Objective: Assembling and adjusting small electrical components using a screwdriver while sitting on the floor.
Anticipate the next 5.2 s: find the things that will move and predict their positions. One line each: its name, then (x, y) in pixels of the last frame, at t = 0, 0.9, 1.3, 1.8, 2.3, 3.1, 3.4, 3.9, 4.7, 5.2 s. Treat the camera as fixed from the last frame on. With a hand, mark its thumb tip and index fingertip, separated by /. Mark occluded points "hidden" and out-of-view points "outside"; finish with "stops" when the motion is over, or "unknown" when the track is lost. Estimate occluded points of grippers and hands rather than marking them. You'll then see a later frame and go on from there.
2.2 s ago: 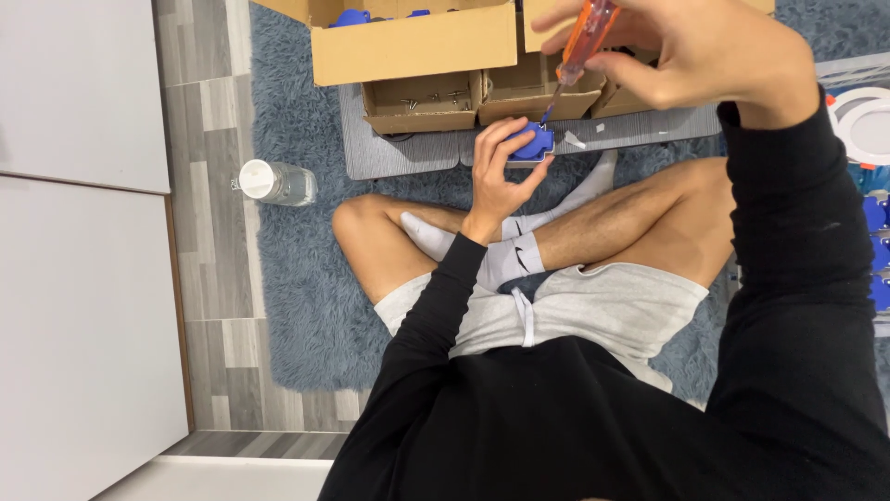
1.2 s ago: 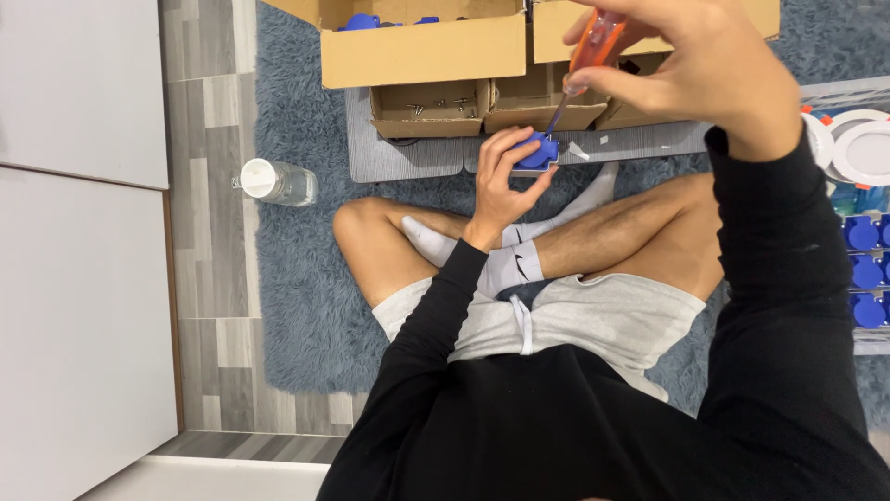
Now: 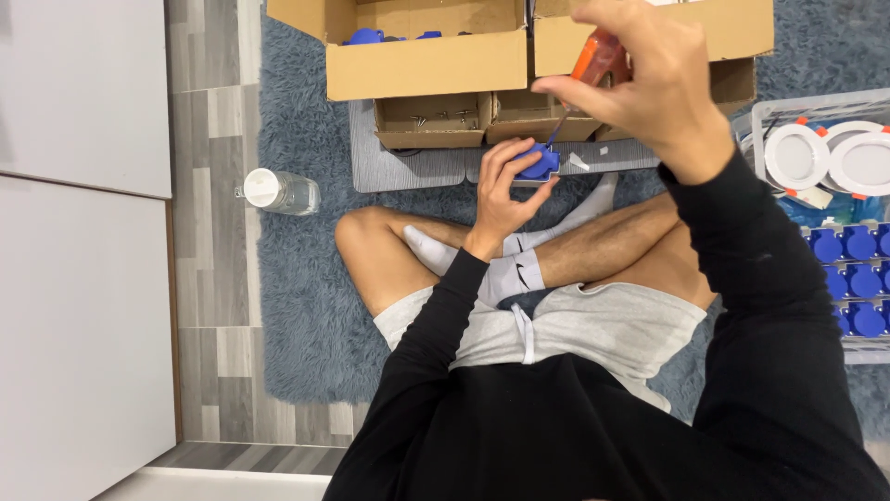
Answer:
orange-handled screwdriver: (587, 75) (587, 81) (583, 94) (572, 90) (590, 90) (517, 94) (554, 96) (589, 117) (618, 122) (616, 167)
small metal screw: hidden hidden hidden hidden hidden hidden (474, 98) (450, 124) (475, 121) (466, 168)
left hand: (553, 178)/(537, 153) (552, 179)/(536, 155) (552, 180)/(536, 155) (552, 181)/(537, 156) (551, 179)/(536, 155) (558, 177)/(543, 153) (554, 185)/(528, 150) (448, 154)/(427, 119) (437, 117)/(436, 106) (460, 171)/(456, 157)
right hand: (534, 79)/(579, 8) (533, 79)/(572, 22) (609, 111)/(561, 25) (545, 109)/(549, 32) (576, 89)/(597, 18) (515, 106)/(528, 68) (555, 104)/(598, 74) (624, 120)/(673, 103) (655, 124)/(702, 104) (655, 165)/(695, 141)

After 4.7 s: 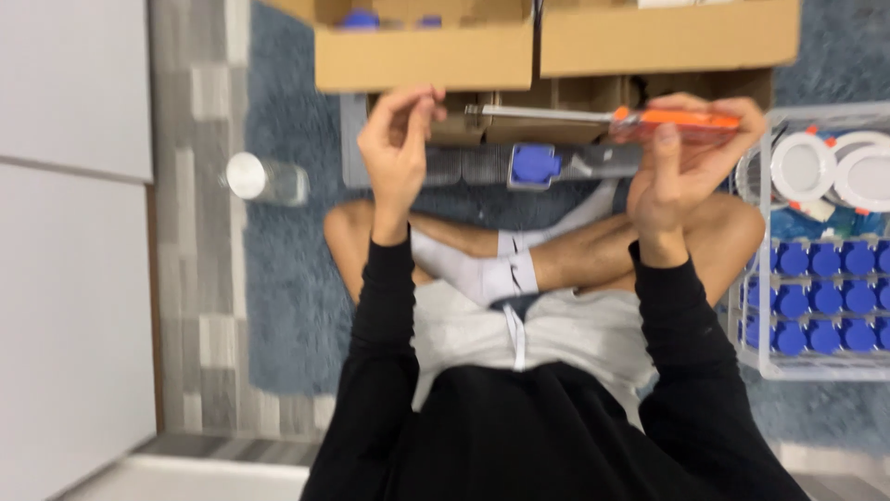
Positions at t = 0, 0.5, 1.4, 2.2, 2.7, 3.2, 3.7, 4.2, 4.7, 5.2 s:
orange-handled screwdriver: (626, 120) (618, 166) (633, 162) (651, 117) (625, 112) (609, 101) (601, 101) (600, 101) (595, 102) (594, 117)
small metal screw: (471, 110) (459, 160) (470, 160) (539, 166) (535, 166) stops
left hand: (430, 104)/(430, 92) (453, 164)/(449, 149) (471, 165)/(473, 152) (542, 172)/(533, 136) stops
right hand: (665, 124)/(718, 107) (659, 166)/(705, 145) (663, 165)/(723, 150) (658, 111)/(755, 53) (632, 122)/(692, 48) (563, 93)/(636, 21) (601, 119)/(607, 19) (566, 109)/(588, 26) (560, 112)/(589, 44) (623, 137)/(578, 36)

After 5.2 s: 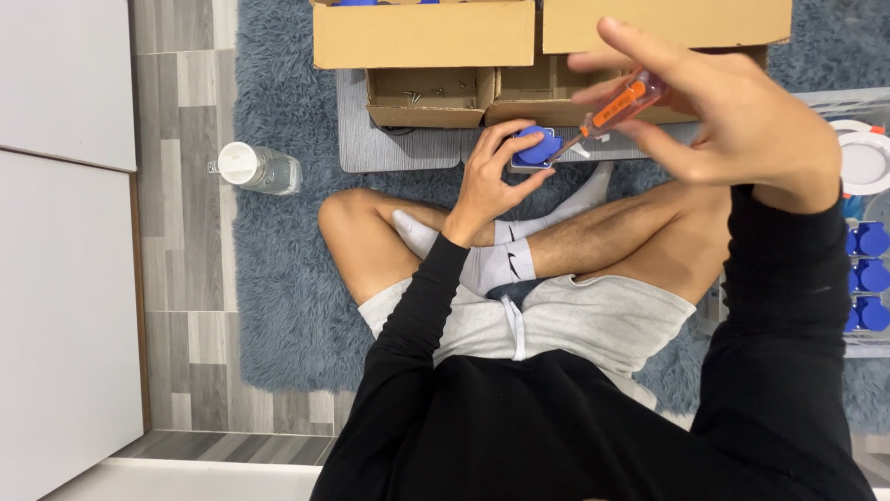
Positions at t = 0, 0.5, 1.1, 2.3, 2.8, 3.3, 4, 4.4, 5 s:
orange-handled screwdriver: (612, 110) (612, 103) (606, 102) (603, 113) (611, 105) (608, 104) (610, 110) (643, 121) (673, 204)
left hand: (549, 170)/(542, 135) (548, 171)/(540, 136) (548, 171)/(541, 135) (548, 170)/(539, 135) (547, 170)/(539, 134) (547, 170)/(538, 135) (547, 170)/(539, 134) (545, 171)/(537, 135) (468, 215)/(464, 199)
right hand: (638, 131)/(601, 29) (546, 111)/(609, 43) (570, 113)/(601, 47) (616, 135)/(591, 54) (569, 90)/(619, 34) (584, 119)/(618, 46) (578, 120)/(620, 54) (625, 107)/(711, 50) (725, 191)/(776, 157)

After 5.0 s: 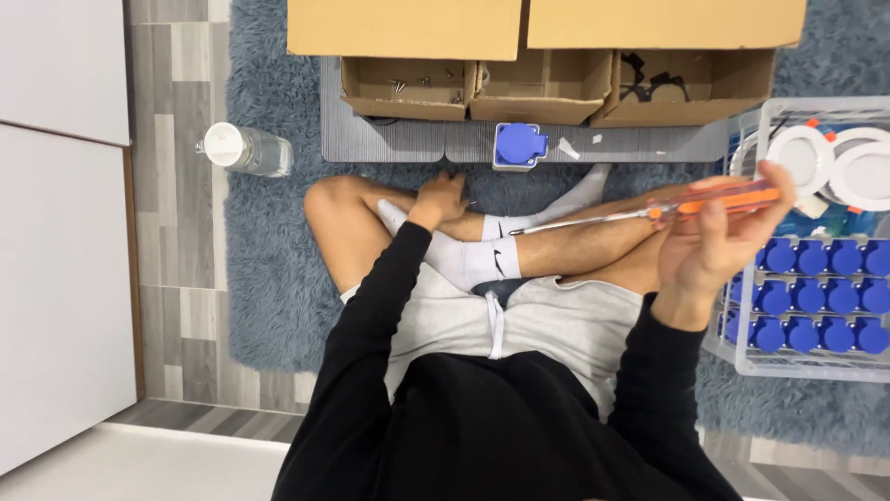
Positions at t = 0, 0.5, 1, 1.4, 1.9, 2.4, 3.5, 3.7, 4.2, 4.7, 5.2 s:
orange-handled screwdriver: (661, 210) (652, 214) (648, 225) (636, 226) (606, 218) (608, 221) (434, 131) (450, 112) (491, 103) (512, 110) (514, 125)
small metal screw: hidden hidden hidden (503, 232) (488, 211) (492, 232) (470, 169) (485, 150) hidden hidden hidden
left hand: (463, 203)/(461, 187) (474, 201)/(472, 191) (473, 195)/(478, 190) (486, 222)/(490, 214) (476, 210)/(475, 206) (485, 232)/(480, 230) (472, 149)/(399, 99) (481, 126)/(422, 85) (524, 124)/(487, 63) (538, 123)/(543, 76) (547, 144)/(552, 92)
right hand: (714, 201)/(774, 167) (702, 203)/(747, 175) (698, 212)/(736, 188) (680, 218)/(714, 198) (645, 218)/(684, 201) (646, 215)/(686, 195) (516, 174)/(537, 135) (512, 169)/(529, 136) (515, 161)/(534, 133) (519, 166)/(538, 138) (523, 169)/(541, 145)

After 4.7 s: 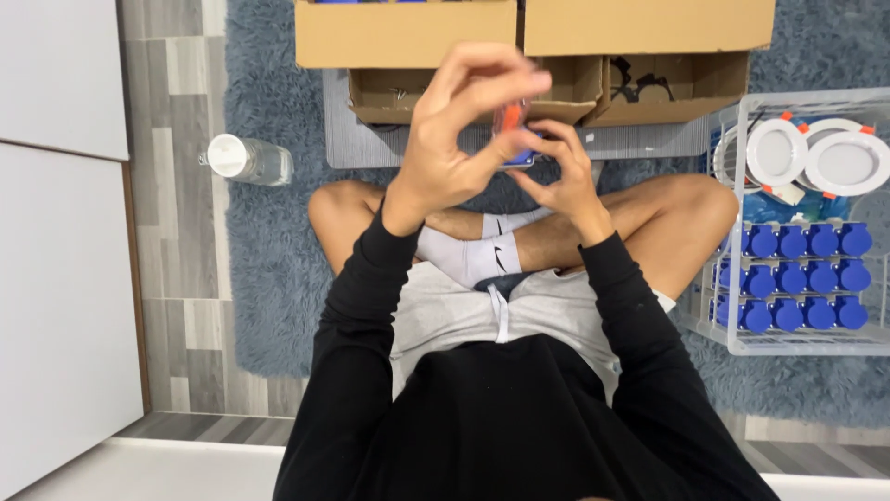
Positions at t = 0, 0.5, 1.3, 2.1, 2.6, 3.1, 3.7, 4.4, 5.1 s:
orange-handled screwdriver: (510, 118) (512, 132) (509, 137) (514, 135) (506, 131) (506, 122) (506, 139) (511, 136) (448, 131)
left hand: (536, 130)/(541, 86) (544, 149)/(549, 100) (535, 149)/(546, 95) (537, 144)/(549, 92) (536, 144)/(540, 81) (515, 125)/(537, 76) (518, 143)/(538, 99) (525, 152)/(537, 96) (478, 158)/(443, 110)

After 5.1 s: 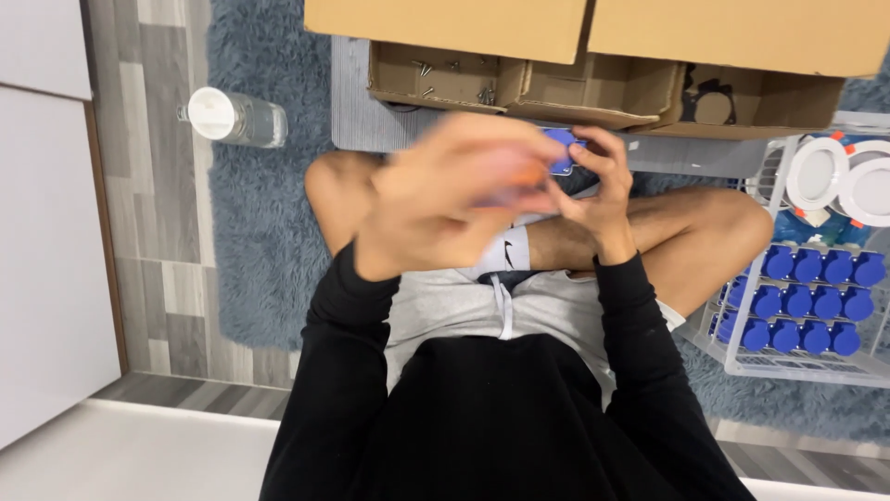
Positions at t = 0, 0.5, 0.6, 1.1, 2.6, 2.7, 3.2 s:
orange-handled screwdriver: (517, 173) (380, 62) (393, 60) (408, 88) (393, 284) (398, 281) (397, 267)
left hand: (542, 199)/(527, 161) (402, 73)/(313, 61) (416, 71)/(334, 57) (430, 90)/(354, 75) (381, 281)/(276, 269) (385, 279)/(282, 266) (384, 266)/(286, 258)
right hand: (544, 183)/(573, 152) (539, 176)/(566, 151) (539, 177)/(565, 151) (535, 178)/(563, 151) (522, 248)/(519, 243) (523, 245)/(521, 238) (519, 242)/(524, 234)

